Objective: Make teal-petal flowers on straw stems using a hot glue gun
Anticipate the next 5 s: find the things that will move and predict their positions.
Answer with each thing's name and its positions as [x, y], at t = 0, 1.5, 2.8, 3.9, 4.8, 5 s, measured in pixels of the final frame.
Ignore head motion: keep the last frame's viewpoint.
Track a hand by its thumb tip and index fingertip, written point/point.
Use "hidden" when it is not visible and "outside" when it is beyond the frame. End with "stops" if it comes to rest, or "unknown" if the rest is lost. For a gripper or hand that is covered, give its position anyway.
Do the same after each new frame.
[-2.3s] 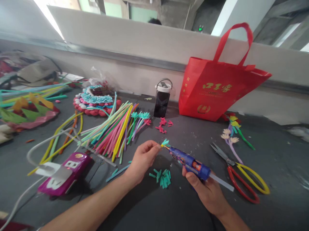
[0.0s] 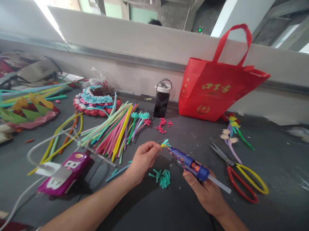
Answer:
blue hot glue gun: [192, 166] [204, 171] [200, 187] [199, 198] stops
teal-petal flower on yellow stem: [163, 145] [161, 144] [155, 147] [157, 149] [157, 142] [157, 142]
left hand: [162, 146]/[160, 152] [160, 144]/[159, 150] [153, 147]/[146, 151] [155, 148]/[148, 151] [155, 143]/[151, 148] [155, 143]/[152, 148]
right hand: [186, 173]/[184, 177] [196, 176]/[189, 170] [205, 193]/[205, 185] [208, 132]/[204, 134] [191, 143]/[186, 141] [175, 158]/[170, 154]

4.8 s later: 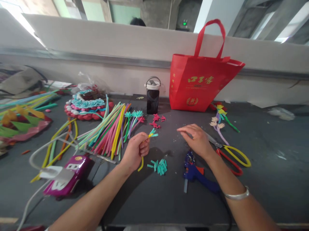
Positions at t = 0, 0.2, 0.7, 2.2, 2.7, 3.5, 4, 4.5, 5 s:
teal-petal flower on yellow stem: [150, 136] [150, 136] [154, 138] [161, 144] [161, 144] [162, 146] [157, 139] stops
left hand: [149, 137]/[145, 142] [148, 137]/[146, 142] [153, 139]/[150, 143] [160, 144]/[157, 149] [160, 145]/[157, 150] [162, 148]/[158, 152] [155, 141]/[153, 146] stops
right hand: [181, 133]/[177, 132] [168, 148]/[164, 146] [152, 165]/[154, 162] [169, 144]/[169, 138] [170, 145]/[170, 137] [170, 145]/[170, 137] [172, 140]/[173, 134] [159, 157]/[155, 155] [155, 165]/[156, 167]

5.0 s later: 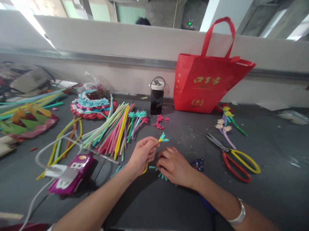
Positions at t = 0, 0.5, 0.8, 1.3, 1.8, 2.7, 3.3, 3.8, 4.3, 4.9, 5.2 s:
teal-petal flower on yellow stem: [160, 141] [160, 140] [160, 140] [160, 140] [163, 144] [165, 146] [163, 139] [183, 167] [198, 197] [206, 210] [213, 216]
teal petal piece: hidden [158, 162] [165, 151] [165, 151] [168, 145] [169, 145] hidden hidden hidden hidden hidden
left hand: [159, 141]/[157, 147] [158, 141]/[156, 146] [158, 141]/[156, 146] [159, 141]/[157, 146] [162, 144]/[160, 149] [165, 148]/[162, 152] [162, 141]/[160, 146] [181, 169]/[181, 177] [201, 207]/[193, 202] [204, 216]/[201, 223] [213, 221]/[208, 227]
right hand: [159, 167]/[160, 169] [163, 162]/[160, 165] [168, 153]/[163, 154] [169, 151]/[164, 152] [174, 145]/[176, 142] [174, 146]/[175, 140] [186, 136]/[185, 131] [212, 181]/[212, 168] [222, 209]/[222, 195] [231, 220]/[227, 219] [237, 218]/[232, 223]

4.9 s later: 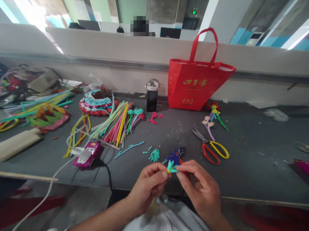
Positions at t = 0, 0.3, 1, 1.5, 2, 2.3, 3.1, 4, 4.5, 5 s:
teal-petal flower on yellow stem: [169, 171] [172, 173] [168, 172] [167, 174] [167, 172] [165, 172] [166, 175] [166, 175] [162, 169] [163, 171]
left hand: [167, 173]/[167, 178] [171, 175]/[169, 180] [168, 174]/[166, 177] [167, 177]/[164, 180] [167, 176]/[163, 178] [164, 174]/[161, 179] [166, 178]/[162, 181] [165, 178]/[163, 179] [160, 170]/[162, 175] [162, 173]/[162, 178]
right hand: [180, 174]/[178, 173] [183, 173]/[180, 175] [183, 178]/[180, 172] [176, 175]/[174, 172] [175, 175]/[175, 172] [176, 178]/[175, 171] [175, 177]/[174, 177] [174, 175]/[170, 173] [178, 174]/[176, 166] [174, 177]/[173, 169]

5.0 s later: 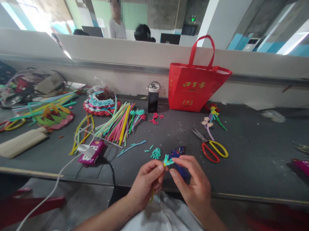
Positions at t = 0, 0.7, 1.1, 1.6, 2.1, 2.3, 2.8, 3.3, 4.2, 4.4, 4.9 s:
blue hot glue gun: [177, 157] [177, 157] [177, 157] [177, 157] [177, 157] [175, 158] [197, 163] [186, 175] [184, 177] stops
teal-petal flower on yellow stem: [165, 165] [164, 168] [165, 173] [156, 172] [140, 154] [142, 150] [147, 143] [154, 147] [158, 149] stops
left hand: [164, 166]/[164, 172] [164, 167]/[165, 175] [164, 174]/[164, 181] [155, 173]/[157, 180] [140, 156]/[142, 160] [142, 151]/[144, 155] [147, 145]/[147, 149] [153, 148]/[156, 154] [157, 151]/[156, 158] stops
right hand: [175, 170]/[174, 162] [179, 169]/[177, 161] [173, 170]/[171, 170] [182, 172]/[181, 165] [180, 165]/[187, 156] [176, 165]/[180, 156] [196, 170]/[187, 161] [173, 181]/[172, 170] [177, 188]/[172, 179] [176, 187]/[174, 179] [174, 185]/[174, 182]

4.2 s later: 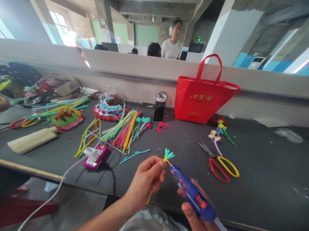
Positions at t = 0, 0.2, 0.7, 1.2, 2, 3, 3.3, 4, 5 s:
blue hot glue gun: [192, 193] [192, 192] [191, 192] [191, 193] [190, 194] [190, 194] [190, 194] [192, 183] [188, 172]
teal-petal flower on yellow stem: [165, 159] [165, 159] [164, 160] [164, 160] [164, 160] [163, 160] [162, 160] [157, 158] [142, 156]
left hand: [165, 160]/[163, 168] [165, 161]/[162, 168] [164, 161]/[162, 168] [164, 161]/[162, 168] [162, 161]/[163, 169] [160, 161]/[163, 170] [160, 162]/[163, 170] [154, 160]/[157, 167] [140, 157]/[142, 164]
right hand: [185, 205]/[179, 195] [184, 204]/[181, 195] [182, 202]/[180, 199] [182, 202]/[182, 203] [181, 203]/[182, 200] [181, 203]/[183, 194] [180, 204]/[186, 189] [183, 185]/[189, 178] [188, 175]/[190, 172]

